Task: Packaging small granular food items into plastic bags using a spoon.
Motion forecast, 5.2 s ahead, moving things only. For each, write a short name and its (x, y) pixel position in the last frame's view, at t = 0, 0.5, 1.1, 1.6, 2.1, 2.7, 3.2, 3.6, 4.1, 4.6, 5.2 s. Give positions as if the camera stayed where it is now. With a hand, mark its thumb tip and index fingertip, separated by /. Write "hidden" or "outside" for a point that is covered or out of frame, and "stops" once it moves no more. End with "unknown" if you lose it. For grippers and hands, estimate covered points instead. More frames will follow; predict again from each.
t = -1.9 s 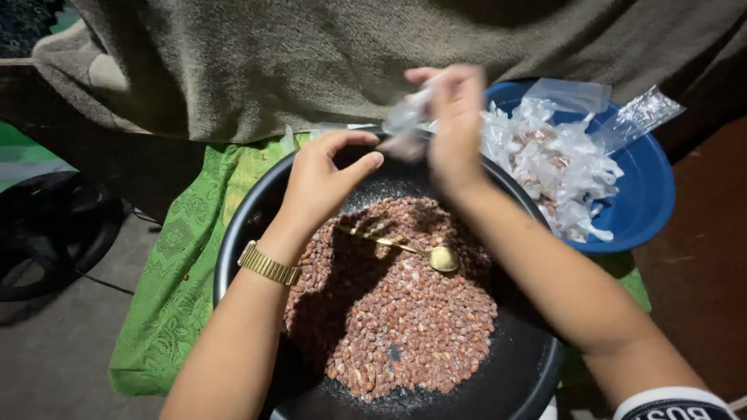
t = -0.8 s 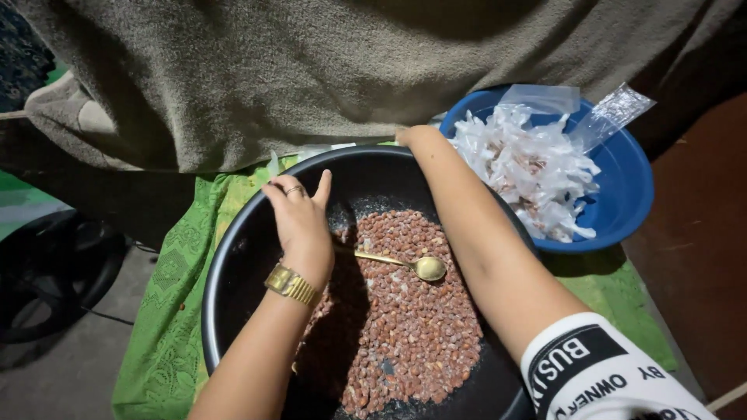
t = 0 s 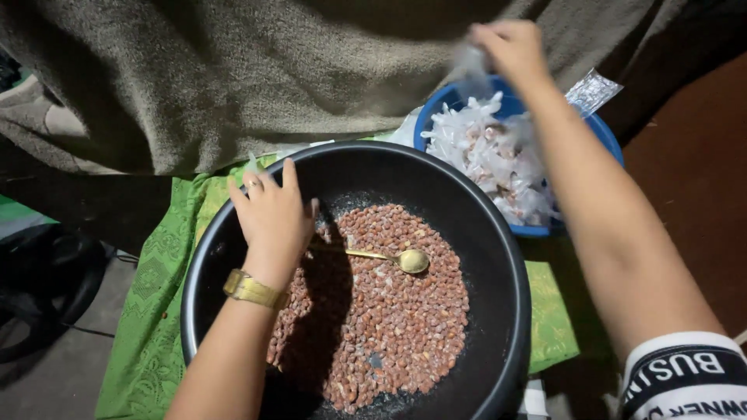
gold long-handled spoon: (371, 254) (351, 252) (332, 249) (344, 197) (336, 203) (403, 113) (372, 139) (378, 129) (386, 218) (355, 263) (355, 263)
narrow clear plastic bag: (473, 72) (271, 181) (269, 227) (261, 214) (265, 215) (272, 228) (267, 242) (286, 251) (280, 207) (272, 231) (334, 153)
left hand: (318, 204)/(285, 160) (286, 164)/(272, 134) (269, 145)/(279, 165) (301, 161)/(301, 177) (278, 150)/(280, 187) (308, 173)/(273, 207) (315, 173)/(300, 212) (324, 181)/(323, 200) (291, 164)/(296, 157) (309, 163)/(316, 154) (351, 191)/(361, 199)
right hand: (474, 28)/(472, 38) (297, 287)/(307, 269) (349, 250)/(354, 246) (348, 151)/(346, 161) (347, 158)/(349, 156) (442, 74)/(437, 84) (400, 90)/(398, 98) (417, 87)/(415, 88) (351, 181)/(352, 183) (331, 181)/(332, 158) (368, 125)/(368, 124)

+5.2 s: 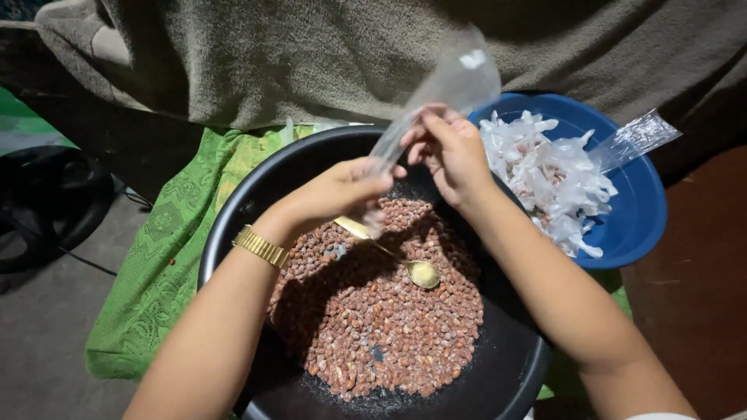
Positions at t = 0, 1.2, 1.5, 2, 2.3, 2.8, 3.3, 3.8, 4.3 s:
narrow clear plastic bag: (409, 131) (372, 170) (366, 165) (373, 150) (386, 134) (375, 140) (376, 140) (517, 107) hidden
left hand: (397, 176)/(402, 187) (377, 168)/(376, 158) (369, 157)/(375, 149) (379, 147)/(385, 143) (385, 140)/(381, 138) (378, 150)/(379, 151) (385, 164)/(372, 140) (358, 134)/(356, 99) (350, 143)/(345, 108)
right hand: (423, 113)/(422, 112) (382, 151)/(380, 158) (375, 153)/(377, 147) (372, 152)/(378, 155) (390, 136)/(394, 139) (384, 150)/(385, 144) (379, 143)/(380, 136) (543, 67)/(570, 61) (463, 129)/(461, 122)

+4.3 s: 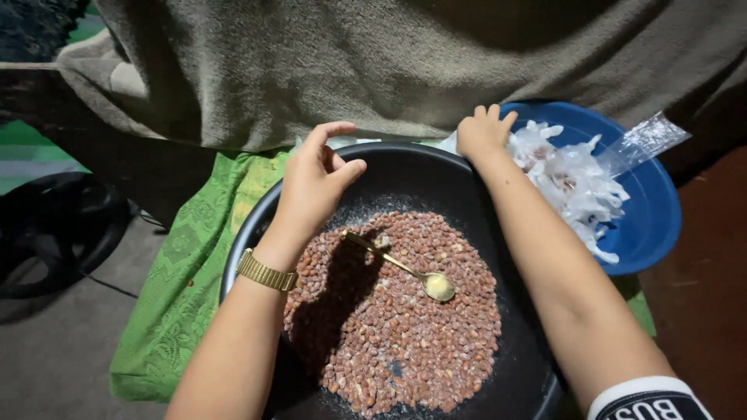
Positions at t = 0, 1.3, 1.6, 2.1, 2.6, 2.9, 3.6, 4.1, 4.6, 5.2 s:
gold long-handled spoon: (398, 264) (398, 264) (398, 264) (398, 264) (398, 264) (398, 264) (398, 264) (398, 264) (396, 265) (380, 191)
bundle of empty plastic bags: (449, 142) (358, 162) (335, 139) (471, 120) (454, 144) stops
narrow clear plastic bag: hidden hidden hidden hidden hidden hidden (390, 123) (386, 157) (319, 182) (317, 194)
left hand: (361, 164)/(355, 130) (330, 118)/(338, 119) (266, 103)/(285, 105) (332, 167)/(294, 140) (338, 206)/(299, 161) (342, 209)/(301, 167) (376, 178)/(340, 112) (388, 181)/(373, 167) (341, 138)/(336, 142) (340, 146)/(335, 150)
right hand: (468, 140)/(466, 133) (373, 196)/(365, 176) (404, 150)/(398, 143) (501, 123)/(481, 107) (371, 151)/(362, 143) (384, 163)/(377, 161) (406, 109)/(405, 102) (403, 131)/(404, 96) (370, 234)/(367, 232) (385, 147)/(384, 148)

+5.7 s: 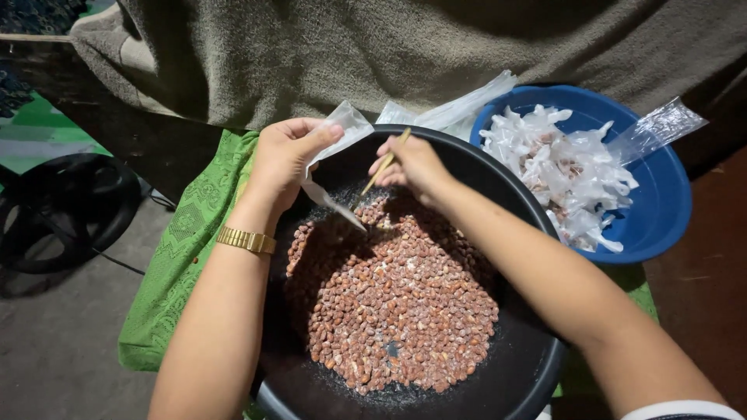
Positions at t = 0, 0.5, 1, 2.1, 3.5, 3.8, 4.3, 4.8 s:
gold long-handled spoon: (373, 180) (463, 92) (470, 88) (447, 141) (401, 251) stops
narrow clear plastic bag: (312, 173) (319, 181) (327, 183) (350, 189) (370, 174) (355, 167) (369, 150) (367, 139)
left hand: (340, 125)/(334, 130) (348, 123)/(341, 171) (360, 139)/(351, 180) (366, 154)/(370, 150) (375, 186)/(370, 174) (345, 123)/(341, 110) (371, 138)/(370, 125) (370, 132)/(378, 135)
right hand: (390, 139)/(381, 151) (527, 37)/(499, 56) (537, 30)/(511, 51) (456, 78)/(445, 88) (384, 180)/(386, 176) (357, 177)/(350, 196) (377, 146)/(367, 124) (367, 138)/(373, 144)

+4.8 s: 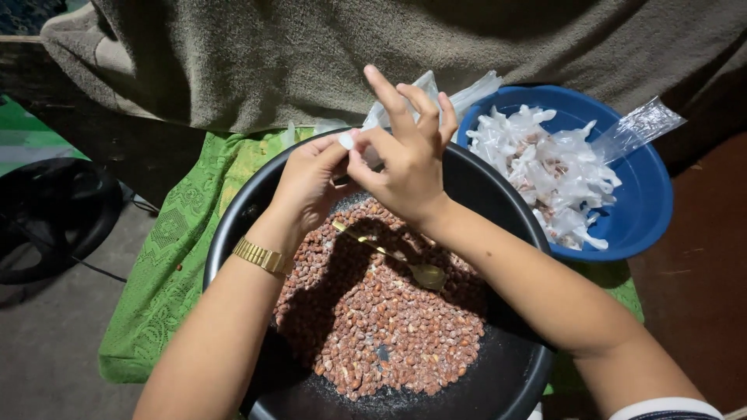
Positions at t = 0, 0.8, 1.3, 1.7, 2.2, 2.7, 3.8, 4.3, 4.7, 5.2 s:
narrow clear plastic bag: (354, 142) (351, 131) (359, 123) (428, 74) hidden hidden hidden hidden hidden hidden
narrow clear plastic bag: (382, 115) (382, 115) (382, 115) (382, 115) (382, 115) (380, 114) (360, 152) (342, 162) (337, 171) (393, 110)
left hand: (357, 135)/(365, 137) (357, 142)/(357, 145) (367, 156)/(356, 128) (375, 146)/(354, 102) (360, 144)/(344, 138) (340, 178)/(303, 120) (364, 146)/(358, 134) (334, 129)/(322, 172) (335, 127)/(326, 168) (343, 156)/(335, 156)
right hand: (353, 141)/(360, 147) (364, 145)/(363, 131) (365, 131)/(365, 128) (468, 60)/(472, 54) (461, 84)/(453, 81) (378, 120)/(383, 118) (371, 129)/(370, 93) (375, 107)/(382, 72) (342, 163)/(346, 155) (450, 66)/(458, 69)

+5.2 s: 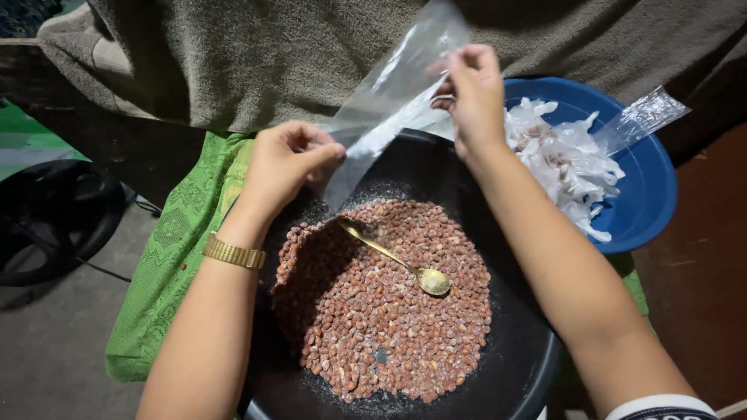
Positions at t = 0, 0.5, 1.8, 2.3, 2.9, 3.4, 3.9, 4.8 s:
gold long-handled spoon: (394, 257) (394, 257) (394, 257) (394, 257) (393, 263) (342, 205) (386, 134) (426, 93)
narrow clear plastic bag: (391, 103) (375, 136) (403, 126) (356, 174) (318, 201) (299, 196) (292, 200) (300, 207)
left hand: (342, 151)/(334, 151) (324, 136)/(315, 115) (345, 193)/(341, 195) (354, 153)/(352, 137) (344, 149)/(338, 149) (330, 125)/(316, 169) (327, 126)/(330, 181) (349, 149)/(334, 197)
right hand: (449, 58)/(457, 60) (457, 84)/(479, 19) (430, 67)/(419, 74) (354, 119)/(358, 111) (357, 256)/(361, 236) (339, 161)/(336, 165) (421, 85)/(407, 94) (480, 33)/(469, 45)

